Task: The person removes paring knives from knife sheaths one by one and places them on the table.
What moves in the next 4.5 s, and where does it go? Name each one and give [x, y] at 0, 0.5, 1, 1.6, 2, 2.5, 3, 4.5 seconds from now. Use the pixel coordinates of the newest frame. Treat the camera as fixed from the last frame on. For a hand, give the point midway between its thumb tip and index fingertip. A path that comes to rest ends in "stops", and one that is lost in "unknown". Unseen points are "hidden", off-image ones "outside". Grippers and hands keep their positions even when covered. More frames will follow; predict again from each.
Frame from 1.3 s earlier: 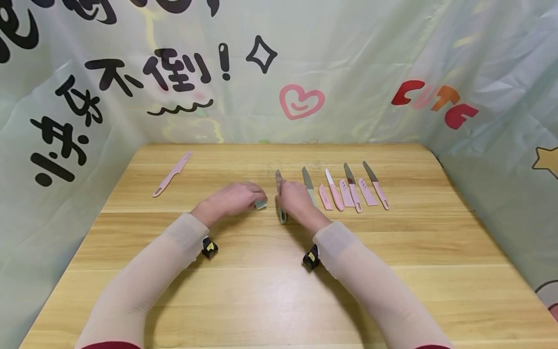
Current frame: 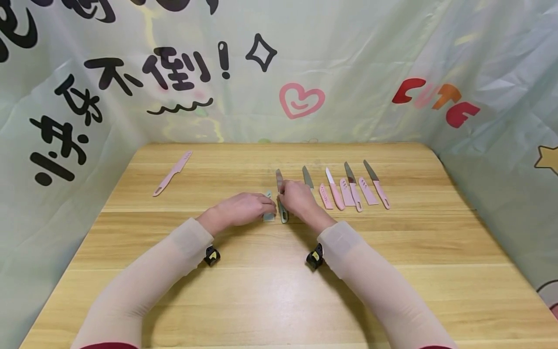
green-handled paring knife: [282, 197] [281, 198] [283, 210] stops
pink-handled paring knife: [172, 174] [172, 174] [172, 174] [172, 174] [172, 174] [174, 173] [172, 174] [197, 173]
pink knife sheath: [182, 162] [182, 162] [182, 162] [182, 162] [182, 162] [182, 162] [181, 164] [211, 159]
left hand: [274, 214] [266, 202] [238, 181] [204, 171] [188, 170] [178, 173] [174, 175] [202, 173]
right hand: [284, 196] [284, 198] [284, 199] [284, 196] [277, 190] [265, 189] [257, 187] [249, 184]

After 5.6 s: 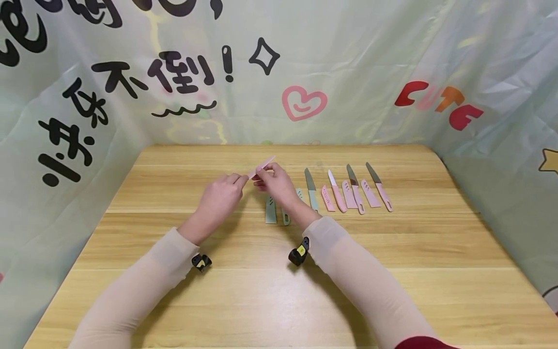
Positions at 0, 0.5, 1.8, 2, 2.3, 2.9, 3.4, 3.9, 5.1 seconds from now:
pink-handled paring knife: [248, 178] [256, 187] [280, 205] [279, 202] [274, 195] [271, 193] stops
pink knife sheath: [262, 168] [264, 168] [263, 197] [259, 195] [257, 193] [256, 192] [256, 193] [253, 193] [247, 191]
left hand: [246, 182] [259, 189] [264, 193] [262, 195] [259, 193] [260, 193] [260, 194] [257, 194] [251, 192]
right hand: [262, 169] [269, 172] [264, 191] [268, 193] [272, 191] [274, 194] [274, 195] [273, 195] [278, 193]

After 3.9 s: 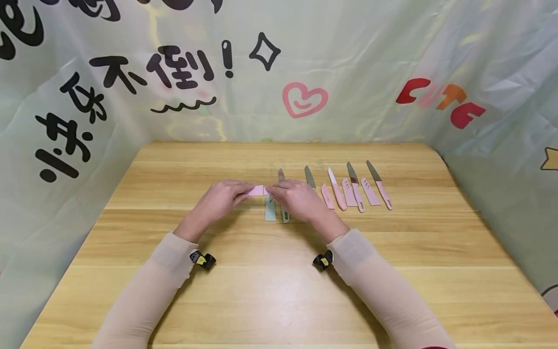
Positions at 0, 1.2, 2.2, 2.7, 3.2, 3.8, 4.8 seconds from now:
pink knife sheath: [253, 191] [247, 188] [240, 187] [235, 185] [227, 185] [223, 189] [226, 194]
left hand: [257, 192] [250, 189] [244, 188] [239, 187] [231, 186] [227, 189] [231, 193]

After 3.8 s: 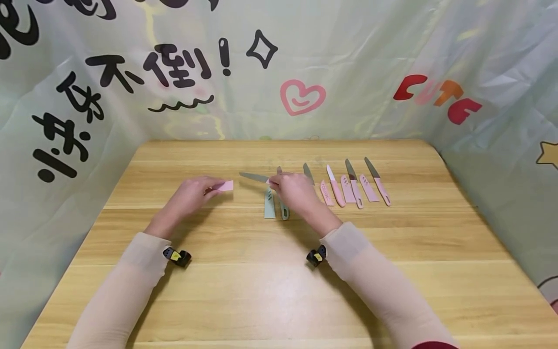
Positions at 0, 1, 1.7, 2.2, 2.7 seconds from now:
pink-handled paring knife: [269, 180] [258, 192] [253, 195] stops
pink knife sheath: [221, 187] [224, 192] [225, 194] [227, 197] [231, 198]
left hand: [226, 187] [230, 191] [231, 195] [232, 198] [237, 199]
right hand: [273, 183] [262, 193] [256, 192] [257, 191] [259, 185]

